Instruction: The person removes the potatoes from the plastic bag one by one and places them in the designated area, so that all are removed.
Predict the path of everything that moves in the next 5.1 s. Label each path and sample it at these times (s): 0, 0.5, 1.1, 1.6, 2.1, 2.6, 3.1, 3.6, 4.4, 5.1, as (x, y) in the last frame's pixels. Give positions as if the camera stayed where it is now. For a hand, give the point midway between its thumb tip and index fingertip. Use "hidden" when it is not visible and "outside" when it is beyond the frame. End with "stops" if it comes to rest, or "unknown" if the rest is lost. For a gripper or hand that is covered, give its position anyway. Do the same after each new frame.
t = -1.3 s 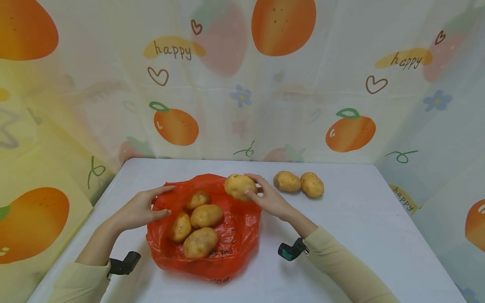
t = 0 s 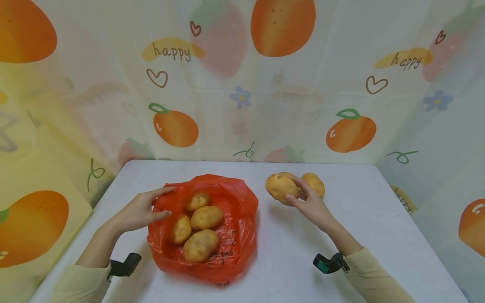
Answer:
yellow potato: (282, 189) (304, 188) (327, 180) (335, 179) (338, 182) (335, 186) stops
right hand: (282, 187) (304, 186) (328, 180) (337, 177) (340, 179) (337, 183) stops

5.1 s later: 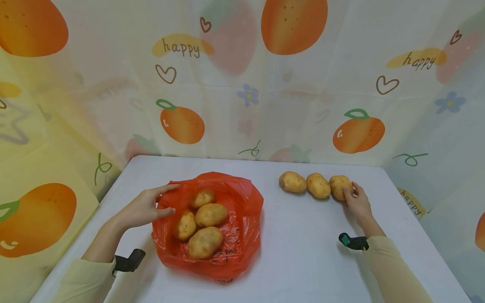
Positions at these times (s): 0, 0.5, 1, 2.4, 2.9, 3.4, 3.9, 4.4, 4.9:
right hand: (345, 184) (346, 184) (347, 185) (345, 184) (342, 184) (343, 184) (345, 182) (340, 179) (324, 174)

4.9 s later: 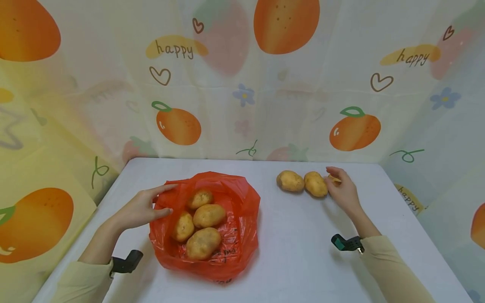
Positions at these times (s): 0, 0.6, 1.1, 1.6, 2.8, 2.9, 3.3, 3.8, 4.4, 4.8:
right hand: (320, 173) (298, 172) (279, 170) (251, 170) (204, 181) (203, 182) (206, 189) (210, 199) (209, 206) (207, 207)

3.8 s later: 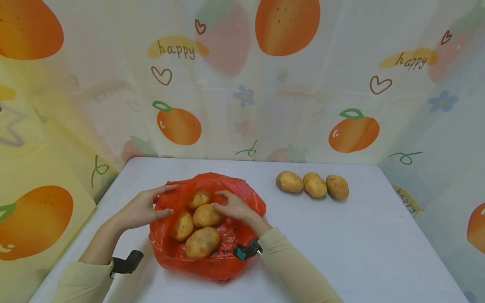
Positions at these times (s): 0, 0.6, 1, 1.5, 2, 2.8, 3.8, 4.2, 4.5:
oval yellow potato: (208, 215) (208, 215) (208, 215) (209, 215) (212, 212) (213, 205) (229, 190) (250, 179) (259, 181)
right hand: (209, 198) (208, 206) (207, 207) (207, 209) (209, 207) (210, 200) (229, 187) (249, 179) (258, 180)

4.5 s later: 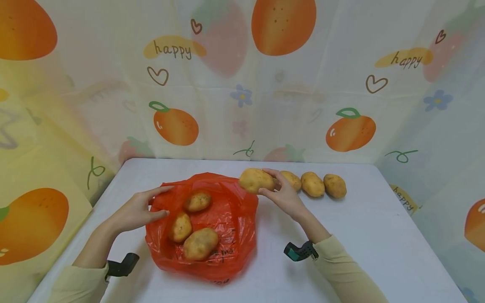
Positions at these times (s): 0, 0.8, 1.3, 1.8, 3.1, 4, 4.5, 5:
oval yellow potato: (257, 181) (282, 192) (291, 199) (297, 201) (301, 201) stops
right hand: (256, 180) (282, 191) (289, 198) (296, 199) (302, 199) (304, 199) (307, 199) (309, 197)

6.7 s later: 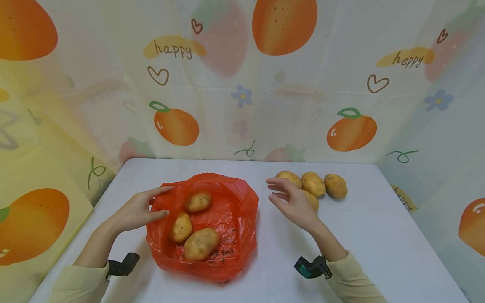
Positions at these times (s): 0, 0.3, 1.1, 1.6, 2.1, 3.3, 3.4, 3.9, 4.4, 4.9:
right hand: (264, 189) (254, 192) (226, 206) (218, 212) (210, 219) (201, 230) (200, 231) (198, 233) (195, 235) (195, 239)

